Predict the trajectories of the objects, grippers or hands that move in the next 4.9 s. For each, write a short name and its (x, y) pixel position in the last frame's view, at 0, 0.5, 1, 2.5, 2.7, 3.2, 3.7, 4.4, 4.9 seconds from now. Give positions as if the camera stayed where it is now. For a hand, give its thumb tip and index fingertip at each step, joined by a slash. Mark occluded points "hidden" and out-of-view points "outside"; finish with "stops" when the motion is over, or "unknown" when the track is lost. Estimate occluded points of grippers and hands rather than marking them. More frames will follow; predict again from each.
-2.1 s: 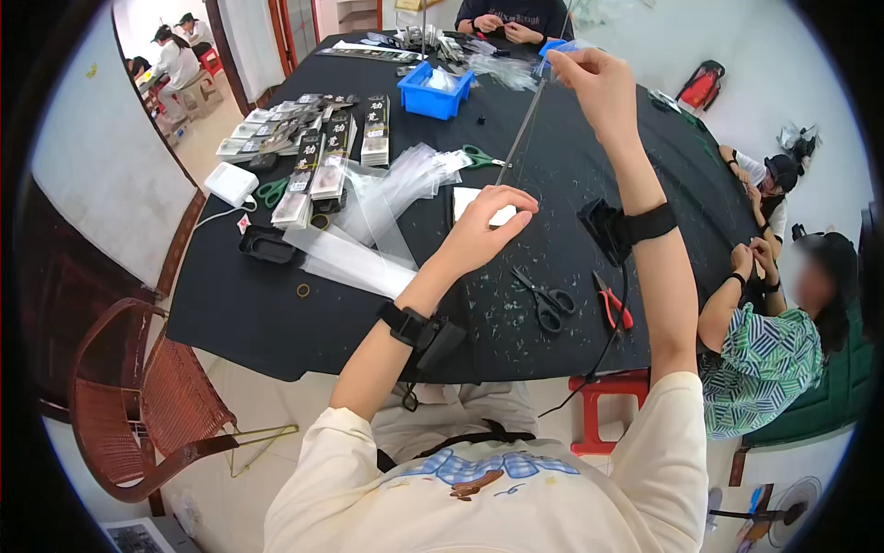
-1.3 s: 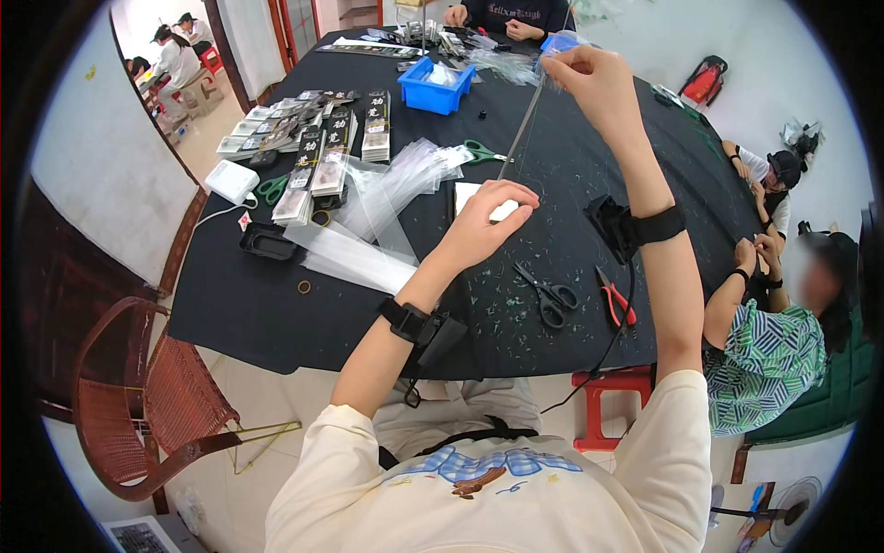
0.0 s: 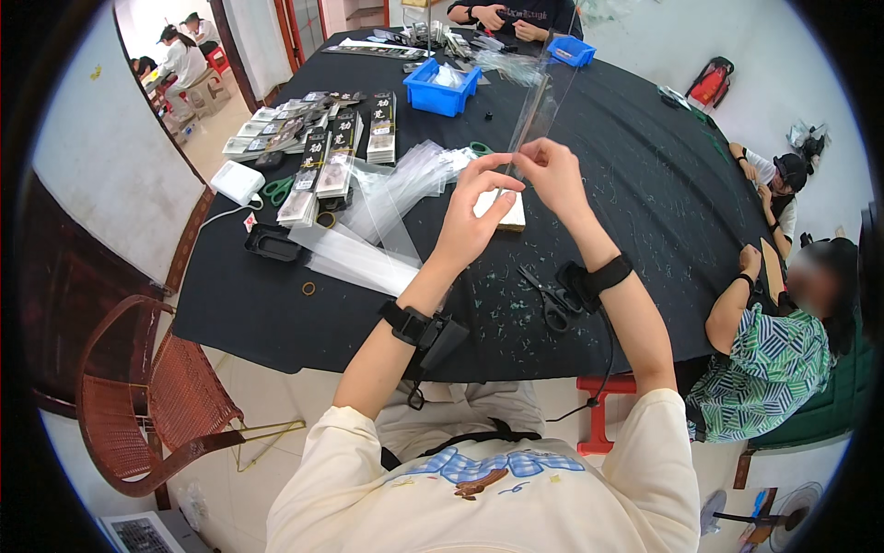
clear plastic sleeve: (533, 118) (528, 130) (529, 128) (421, 259) (417, 259) (412, 243) (384, 274) (354, 257) (358, 280)
left hand: (513, 198)/(519, 190) (504, 192)/(510, 189) (506, 192)/(513, 191) (540, 326)/(507, 329) (546, 353)/(511, 351) (536, 410)/(508, 398) (423, 333)/(414, 292) (341, 256)/(331, 228) (383, 285)/(356, 243)
right hand: (518, 157)/(525, 157) (536, 122)/(549, 106) (557, 79)/(560, 80) (410, 222)/(429, 211) (405, 243)/(431, 232) (409, 235)/(417, 241) (456, 293)/(465, 302) (558, 324)/(557, 310) (640, 304)/(640, 299)

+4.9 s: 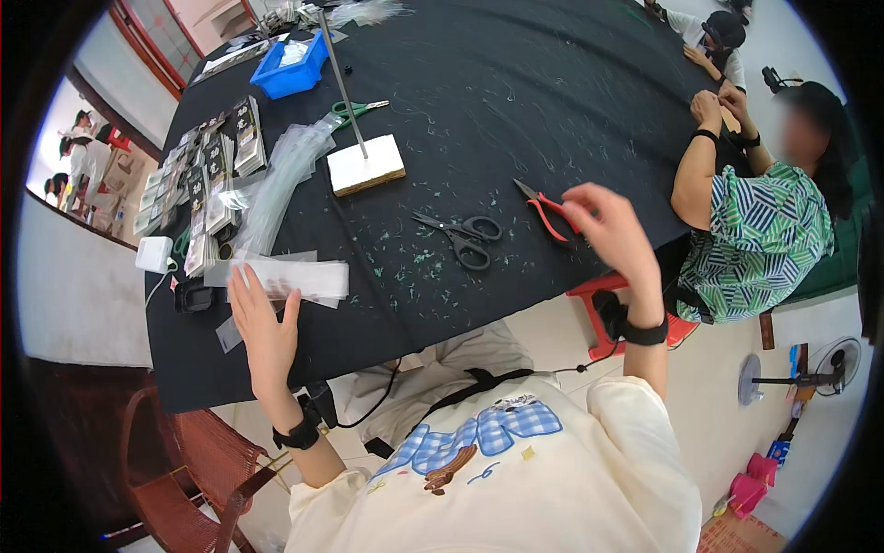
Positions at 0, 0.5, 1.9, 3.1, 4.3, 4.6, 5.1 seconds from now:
thin green fishing line with hook: hidden hidden (451, 235) (456, 253) (421, 296) (383, 268) (382, 306)
left hand: (289, 292)/(249, 265) (392, 297)/(383, 274) (422, 277)/(424, 242) (420, 283)/(432, 283) (370, 349)/(398, 383) (306, 262)/(327, 222) (290, 263)/(329, 234)
right hand: (571, 207)/(571, 200) (572, 159)/(580, 161) (497, 251)/(495, 253) (495, 228)/(493, 233) (457, 248)/(456, 238) (443, 269)/(440, 259) (423, 303)/(421, 300)

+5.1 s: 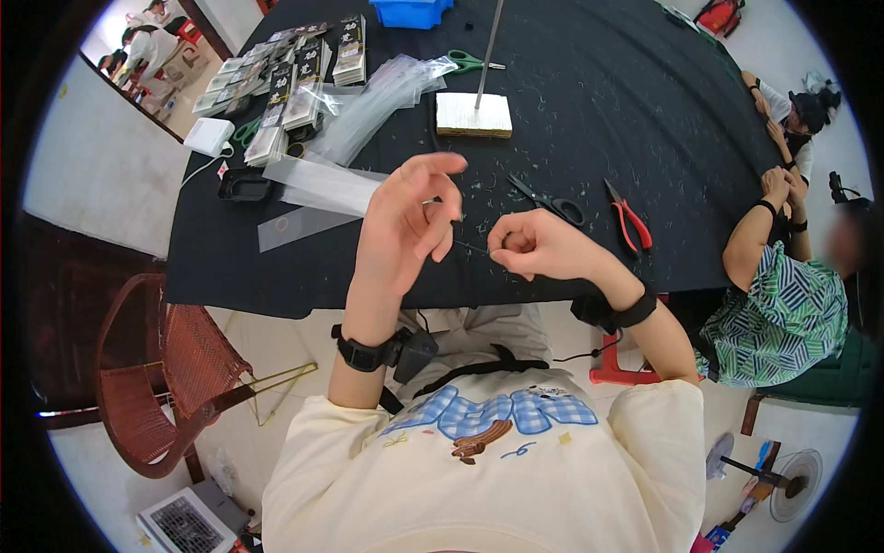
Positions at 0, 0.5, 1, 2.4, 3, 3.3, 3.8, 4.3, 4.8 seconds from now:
thin green fishing line with hook: (471, 247) (496, 240) (506, 239) (501, 225) (497, 218) (498, 218) (501, 223) (496, 222) (501, 229)
left hand: (404, 169)/(454, 157) (494, 251)/(493, 238) (499, 242)/(492, 240) (489, 226)/(486, 227) (483, 214)/(481, 220) (486, 217)/(480, 223) (488, 224)/(482, 231) (483, 221)/(482, 224) (489, 229)/(488, 230)
right hand: (501, 260)/(497, 257) (505, 236)/(505, 248) (508, 228)/(507, 241) (514, 237)/(515, 224) (515, 233)/(518, 217) (511, 234)/(517, 218) (511, 236)/(517, 223) (509, 236)/(513, 223) (510, 242)/(515, 232)

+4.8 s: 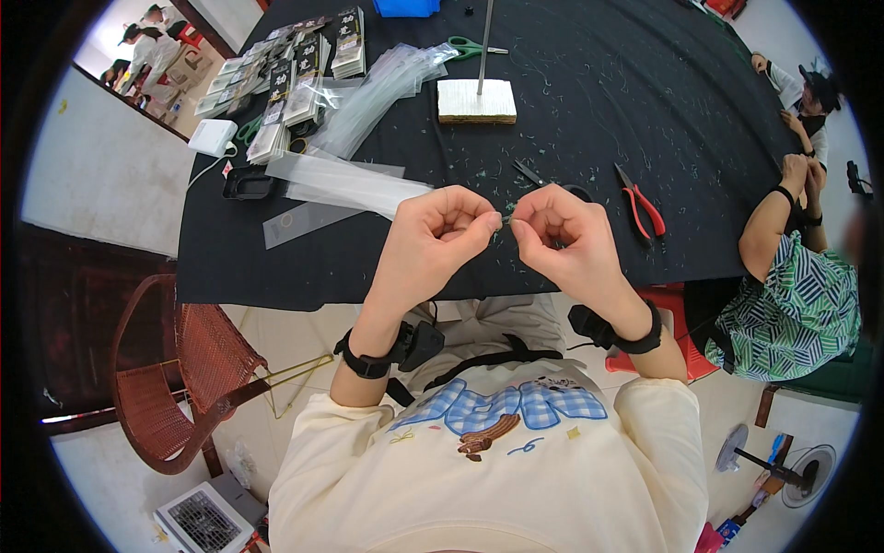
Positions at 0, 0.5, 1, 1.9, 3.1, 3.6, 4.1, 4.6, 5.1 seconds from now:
left hand: (492, 220)/(492, 221) (493, 234)/(490, 235) (495, 244)/(492, 243) (490, 236)/(490, 236) (493, 227)/(489, 224) (492, 220)/(490, 220) (500, 229)/(497, 229) (499, 235)/(501, 237) (498, 237)/(500, 235)

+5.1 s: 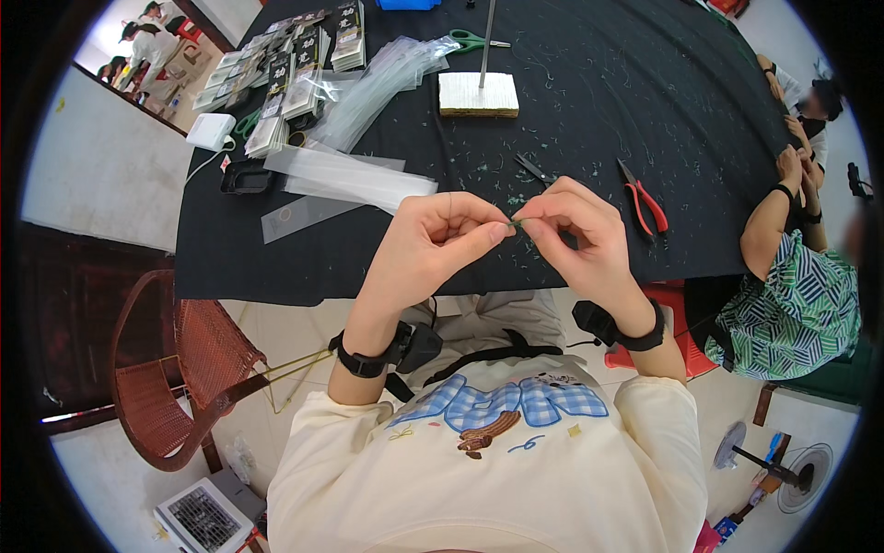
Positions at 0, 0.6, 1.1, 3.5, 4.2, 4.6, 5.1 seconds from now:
black scissors: (544, 178) (544, 178) (544, 178) (550, 185) (546, 239) (524, 232) (518, 231)
thin green fishing line with hook: (515, 224) (507, 211) (504, 205) (495, 206) (499, 208) stops
left hand: (500, 231)/(502, 229) (492, 222)/(488, 224) (491, 217)/(488, 218) (490, 211)/(489, 215) (492, 210)/(491, 218) (500, 218)/(501, 220) (492, 215)/(493, 224)
right hand: (528, 226)/(522, 217) (523, 226)/(521, 194) (520, 225)/(522, 206) (575, 208)/(579, 183) (517, 275)/(563, 204) (511, 268)/(547, 202) (519, 262)/(537, 208)

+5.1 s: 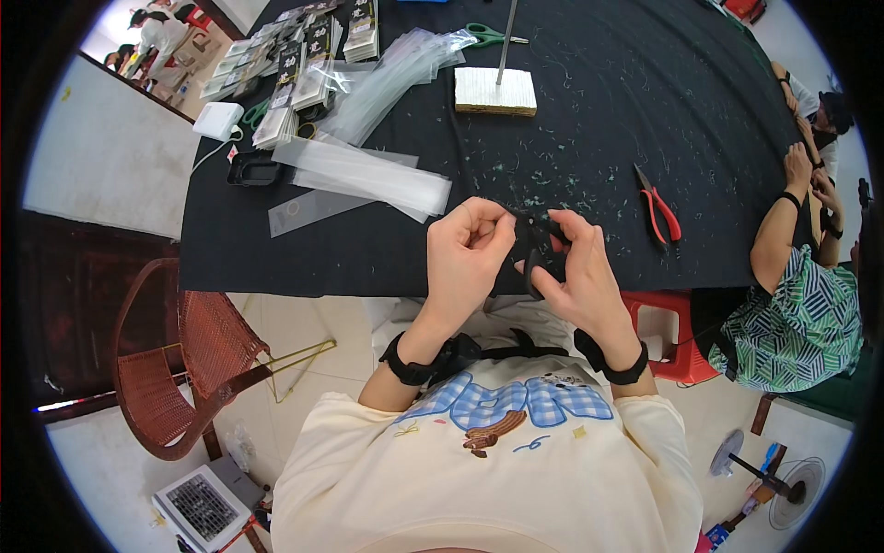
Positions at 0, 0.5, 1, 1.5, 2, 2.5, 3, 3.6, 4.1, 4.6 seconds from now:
black scissors: (536, 238) (532, 238) (532, 239) (532, 240) (533, 240) (532, 242) (541, 246) (536, 242) (541, 244) (600, 218)
right hand: (533, 266)/(554, 213) (533, 265)/(551, 218) (521, 274)/(552, 214) (531, 267)/(549, 215) (532, 262)/(549, 215) (532, 264)/(549, 219) (529, 270)/(557, 220) (532, 270)/(553, 218) (537, 263)/(551, 221) (558, 240)/(599, 200)

